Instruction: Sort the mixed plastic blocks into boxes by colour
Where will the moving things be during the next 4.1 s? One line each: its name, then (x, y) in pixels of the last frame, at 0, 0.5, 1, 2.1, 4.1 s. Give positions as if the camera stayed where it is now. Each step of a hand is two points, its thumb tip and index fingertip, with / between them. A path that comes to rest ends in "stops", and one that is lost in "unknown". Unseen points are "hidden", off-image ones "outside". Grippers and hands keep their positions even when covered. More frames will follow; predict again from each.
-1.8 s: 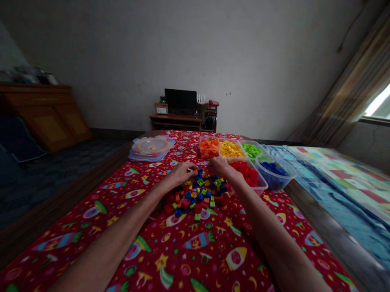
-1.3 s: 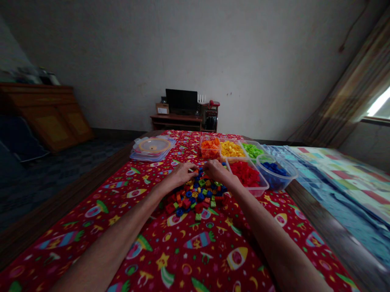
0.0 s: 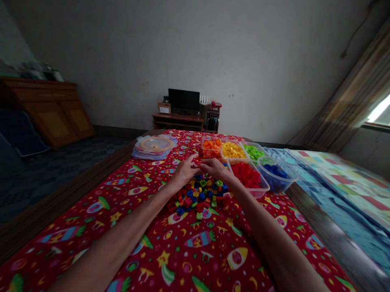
orange plastic blocks: (200, 163) (203, 162) (214, 133) hidden hidden
left hand: (201, 170)/(199, 155) (201, 170)/(202, 154) (187, 164)/(191, 162) (202, 180)/(202, 179) (202, 169)/(204, 165)
right hand: (201, 166)/(201, 174) (205, 166)/(204, 170) (213, 134)/(212, 138) (218, 171)/(213, 173) unknown

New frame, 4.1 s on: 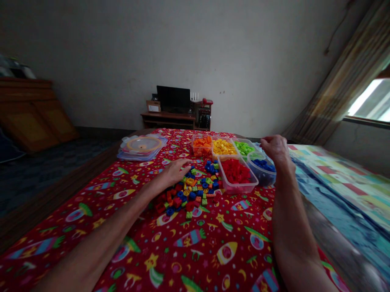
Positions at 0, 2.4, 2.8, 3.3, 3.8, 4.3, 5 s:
blue plastic blocks: hidden hidden hidden (202, 169) (213, 156) (270, 150) hidden
left hand: (192, 168)/(194, 164) (175, 167)/(180, 171) (175, 166)/(180, 171) (176, 167)/(180, 171) (177, 167)/(180, 171) (176, 168)/(179, 170) (178, 157)/(185, 159)

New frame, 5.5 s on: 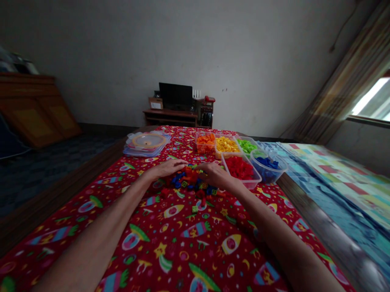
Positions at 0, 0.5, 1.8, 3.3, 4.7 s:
pile of mixed plastic blocks: (191, 181) (200, 186) stops
blue plastic blocks: hidden (204, 167) (203, 167) (274, 146) hidden
left hand: (187, 167)/(189, 165) (197, 175)/(200, 173) unknown
right hand: (200, 176)/(194, 173) (209, 174)/(205, 173) (210, 173)/(204, 171) (270, 144)/(268, 144) (204, 178)/(203, 180)

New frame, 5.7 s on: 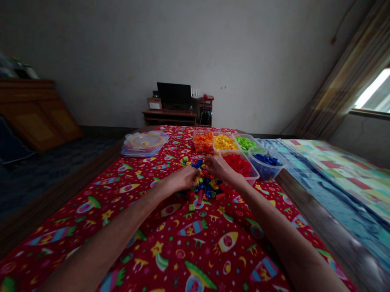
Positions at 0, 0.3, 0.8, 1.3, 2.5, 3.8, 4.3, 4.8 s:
yellow plastic blocks: hidden hidden hidden hidden hidden (200, 162) (211, 146) (221, 133)
left hand: (196, 182)/(199, 179) (195, 176)/(197, 171) (200, 166)/(199, 163) (196, 162)/(198, 155) (172, 154)/(177, 152) (193, 174)/(192, 173) (196, 162)/(199, 166) (181, 158)/(182, 159)
right hand: (208, 166)/(206, 168) (209, 165)/(206, 168) (199, 163)/(196, 166) unknown

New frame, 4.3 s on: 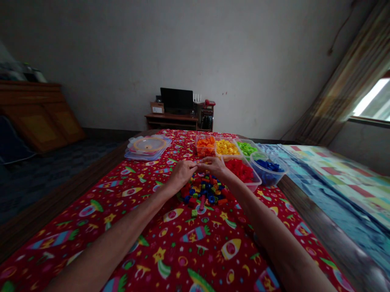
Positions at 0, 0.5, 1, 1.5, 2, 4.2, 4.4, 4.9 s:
yellow plastic blocks: (214, 151) (223, 138) hidden hidden hidden hidden hidden hidden
left hand: (198, 166)/(201, 170) (184, 162)/(185, 163) (187, 173)/(188, 176) (182, 177)/(188, 176) (183, 173)/(182, 176) (186, 162)/(187, 163) (184, 164)/(186, 165) (181, 190)/(180, 169)
right hand: (197, 165)/(198, 167) (220, 139)/(222, 139) (197, 166)/(192, 168) (198, 174)/(195, 175) (195, 180)/(191, 178) (219, 142)/(222, 143) (227, 135)/(226, 136) (212, 164)/(207, 165)

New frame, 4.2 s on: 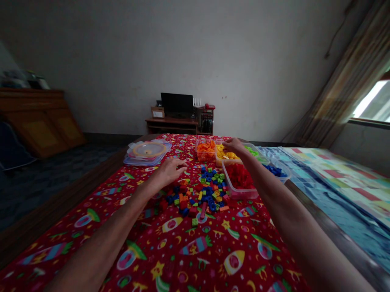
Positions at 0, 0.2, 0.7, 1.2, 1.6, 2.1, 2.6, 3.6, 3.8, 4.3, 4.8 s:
pile of mixed plastic blocks: (197, 195) (197, 195) (201, 196) (212, 195) (219, 191) (209, 184) (201, 193) stops
blue plastic block: hidden hidden hidden hidden hidden hidden hidden (196, 181) (199, 179) (204, 173) hidden
blue plastic blocks: hidden hidden hidden hidden hidden hidden hidden (203, 180) (204, 177) (207, 170) (271, 153)
left hand: (187, 168)/(188, 168) (184, 170)/(187, 170) (181, 198)/(181, 175) (208, 208)/(201, 177) (210, 190)/(212, 178) (212, 203)/(216, 201) (193, 184)/(196, 185) (197, 184)/(198, 174) (202, 181)/(200, 171) (204, 179)/(202, 173) (208, 197)/(212, 194)
right hand: (220, 146)/(223, 147) (228, 140)/(227, 141) (213, 170)/(208, 171) (209, 172)/(205, 174) (216, 170)/(212, 172) (218, 173)/(212, 174) (206, 189)/(204, 186) (204, 185)/(199, 184) (203, 180)/(195, 177) (207, 176)/(202, 175) (267, 153)/(265, 150)

